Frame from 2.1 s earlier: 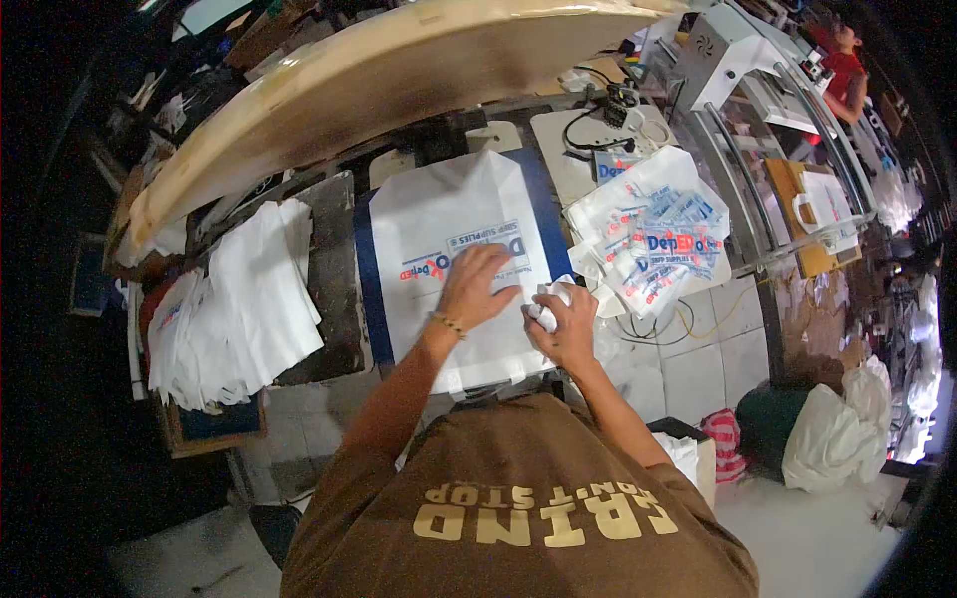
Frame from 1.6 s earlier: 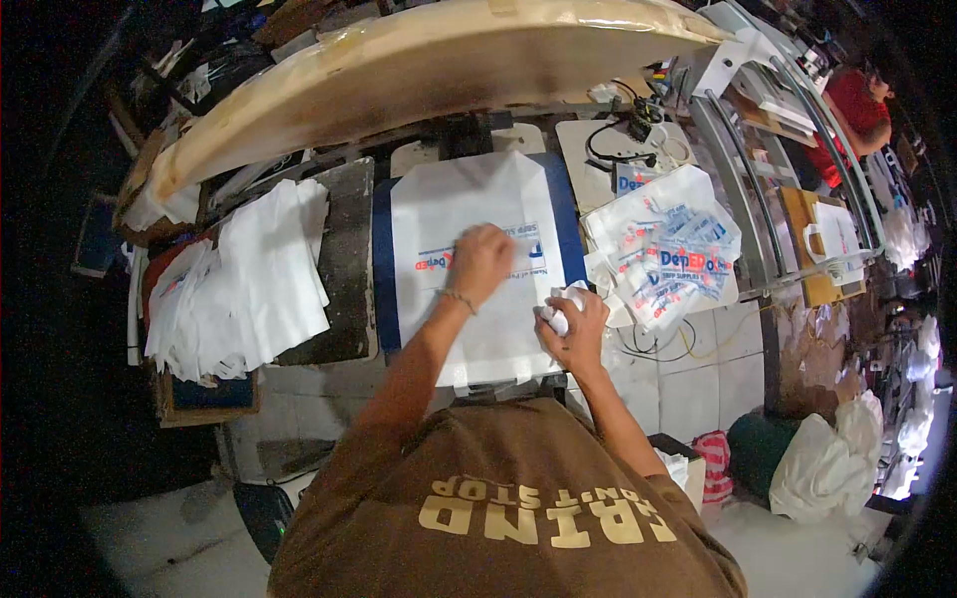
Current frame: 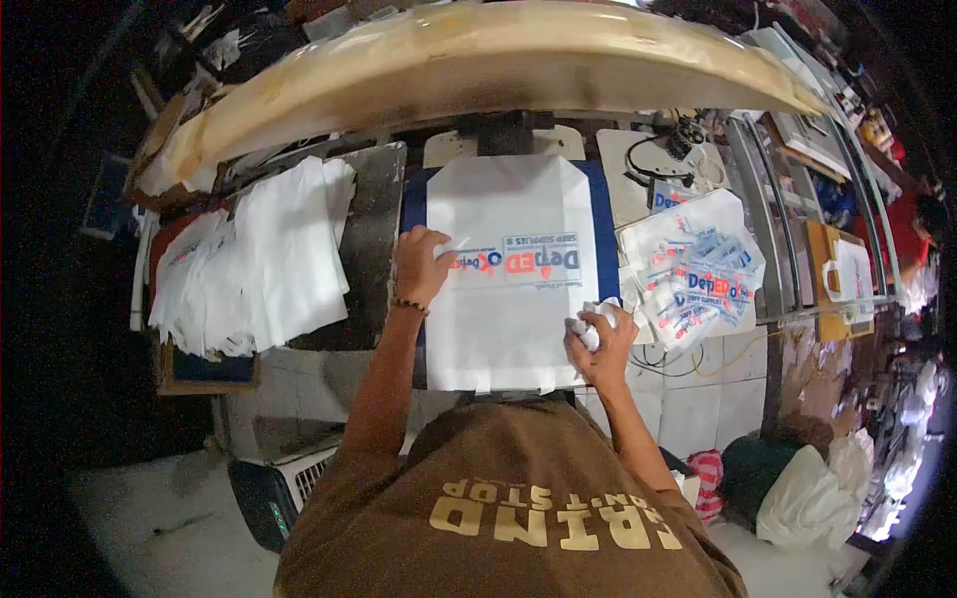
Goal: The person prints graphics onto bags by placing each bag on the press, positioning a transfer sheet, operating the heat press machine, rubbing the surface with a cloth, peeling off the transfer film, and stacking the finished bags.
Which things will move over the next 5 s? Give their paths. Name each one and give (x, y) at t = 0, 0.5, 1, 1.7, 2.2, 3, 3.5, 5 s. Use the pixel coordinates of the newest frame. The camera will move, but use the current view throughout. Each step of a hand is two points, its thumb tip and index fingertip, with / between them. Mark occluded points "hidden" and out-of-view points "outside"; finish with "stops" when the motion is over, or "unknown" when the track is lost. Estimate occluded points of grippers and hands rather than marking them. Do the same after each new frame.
crumpled white cloth: (594, 324) (595, 325) (594, 326) (593, 325) (591, 327) (594, 326) (592, 327) (597, 352)
left hand: (452, 248)/(444, 238) (484, 285)/(484, 283) (473, 270)/(471, 263) (464, 284)/(477, 282) (466, 273)/(448, 230) (455, 288)/(461, 268) (463, 272)/(470, 259) (336, 313)/(333, 302)
right hand: (573, 328)/(584, 312) (571, 328)/(584, 311) (573, 329)/(585, 312) (572, 333)/(585, 312) (571, 331)/(585, 312) (572, 329)/(585, 313) (572, 333)/(584, 312) (579, 348)/(609, 344)

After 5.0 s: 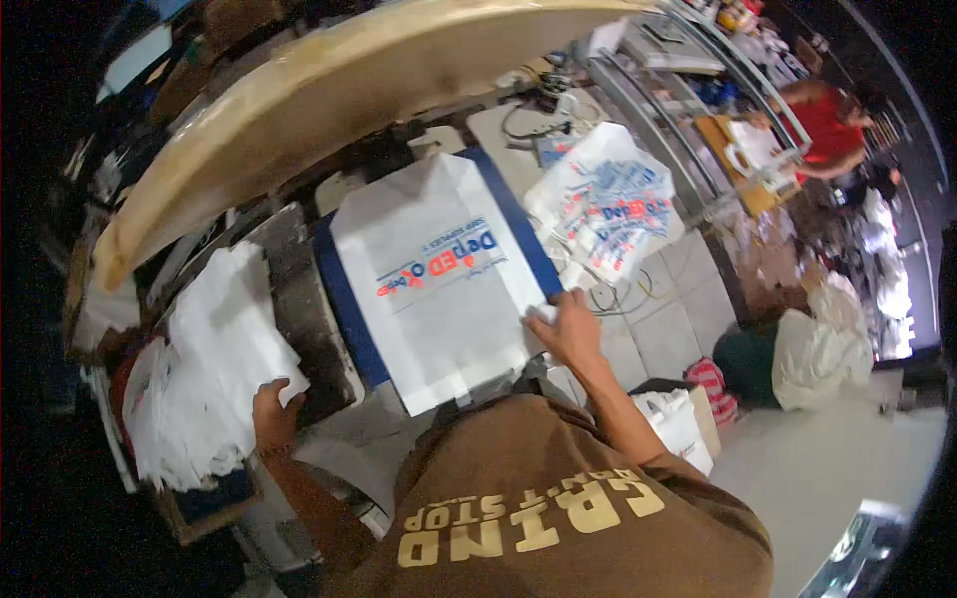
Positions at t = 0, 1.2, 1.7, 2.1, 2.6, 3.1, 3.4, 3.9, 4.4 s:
white printed tote bag: (440, 280) (727, 445) (727, 442) (669, 419) stops
white printed tote bag: (235, 329) (235, 329) (235, 329) (235, 329) (235, 329) (235, 329) (235, 354) (284, 387) (463, 341)
crumpled white cloth: (547, 312) hidden (616, 455) (613, 434) (605, 390) (514, 416) (475, 397) (404, 452) (601, 366)
left hand: (297, 384)/(290, 376) (551, 391)/(545, 379) (569, 389)/(563, 378) (559, 394)/(550, 381) (329, 349)/(323, 352) (256, 362)/(254, 369) (206, 377)/(210, 385) (373, 472)/(356, 456) (399, 396)/(392, 363)
right hand: (529, 316)/(555, 301) (653, 468)/(650, 457) (629, 454)/(630, 455) (615, 468)/(619, 468) (583, 361)/(592, 377) (481, 409)/(491, 412) (436, 390)/(448, 391) (343, 449)/(340, 431) (569, 370)/(558, 359)

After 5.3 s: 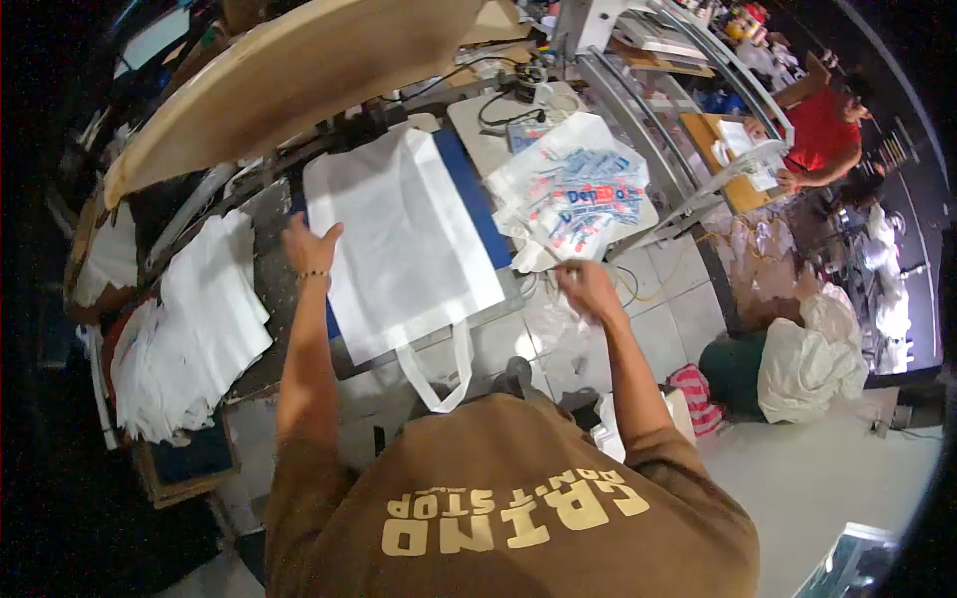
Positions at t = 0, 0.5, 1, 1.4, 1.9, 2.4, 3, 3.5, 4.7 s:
clear logo transfer film: hidden (601, 196) (585, 190) (437, 208) (395, 226) (383, 215) (391, 233) (387, 226) (387, 220)
left hand: (335, 223)/(302, 212) (416, 285)/(389, 247) (411, 280)/(382, 245) (414, 234)/(400, 222) (348, 237)/(341, 216) (386, 263)/(378, 261) (411, 248)/(393, 223) (414, 231)/(398, 210) outside/(155, 5)
right hand: (556, 272)/(560, 270) (568, 207)/(591, 200) (592, 193)/(601, 192) (416, 268)/(423, 254) (443, 248)/(436, 229) (432, 274)/(437, 253) (469, 294)/(468, 259) (469, 290)/(473, 257) (490, 279)/(495, 259)

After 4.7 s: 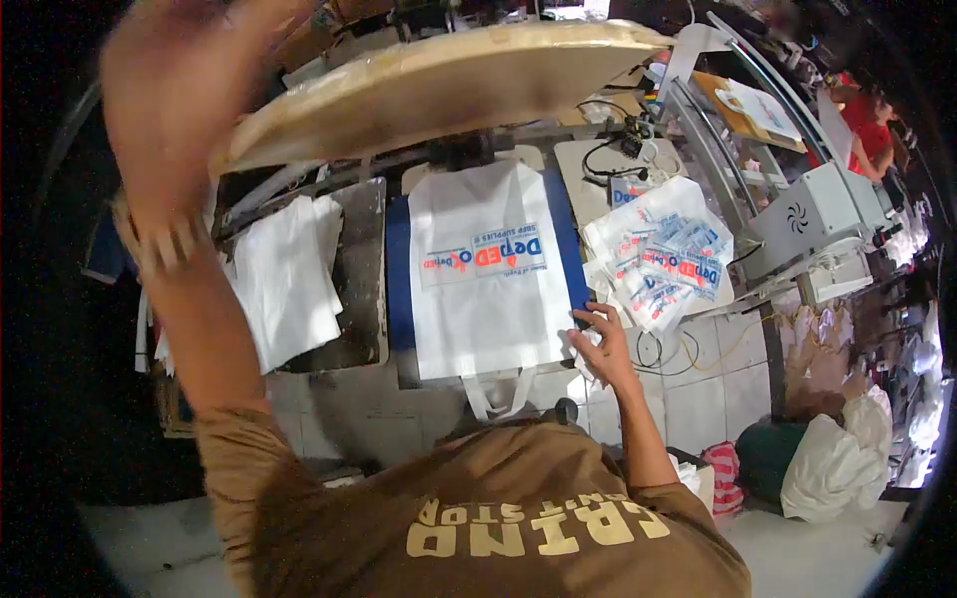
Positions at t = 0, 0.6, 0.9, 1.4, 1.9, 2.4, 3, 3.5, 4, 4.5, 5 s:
crumpled white cloth: (586, 353) (600, 355) (611, 374) (596, 391) (645, 387) (377, 291) (358, 241) stops
heat press upper platen with handle: (441, 90) (432, 132) (495, 283) (477, 287) (473, 282) (473, 282) (473, 282) (499, 277) (513, 272) stops
right hand: (570, 332)/(578, 313) (605, 321)/(599, 307) (606, 337)/(591, 333) (588, 362)/(580, 371) (623, 356)/(620, 358) (411, 384)/(420, 340) (439, 374)/(459, 376) (457, 406)/(485, 390) (467, 423)/(483, 399) (454, 415)/(473, 398) (456, 417)/(472, 398)

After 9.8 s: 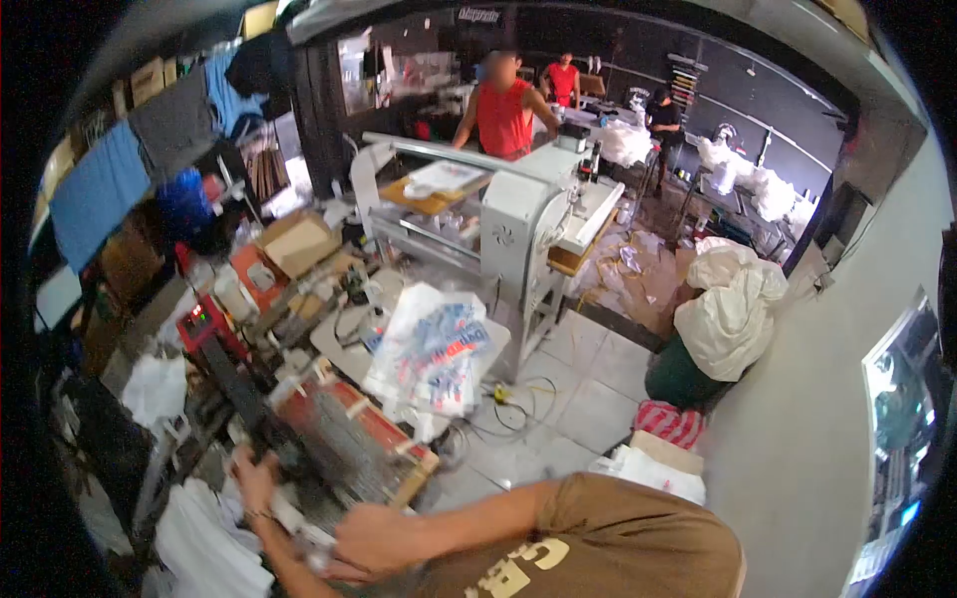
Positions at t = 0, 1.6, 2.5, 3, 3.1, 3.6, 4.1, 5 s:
heat press upper platen with handle: (332, 456) (214, 352) stops

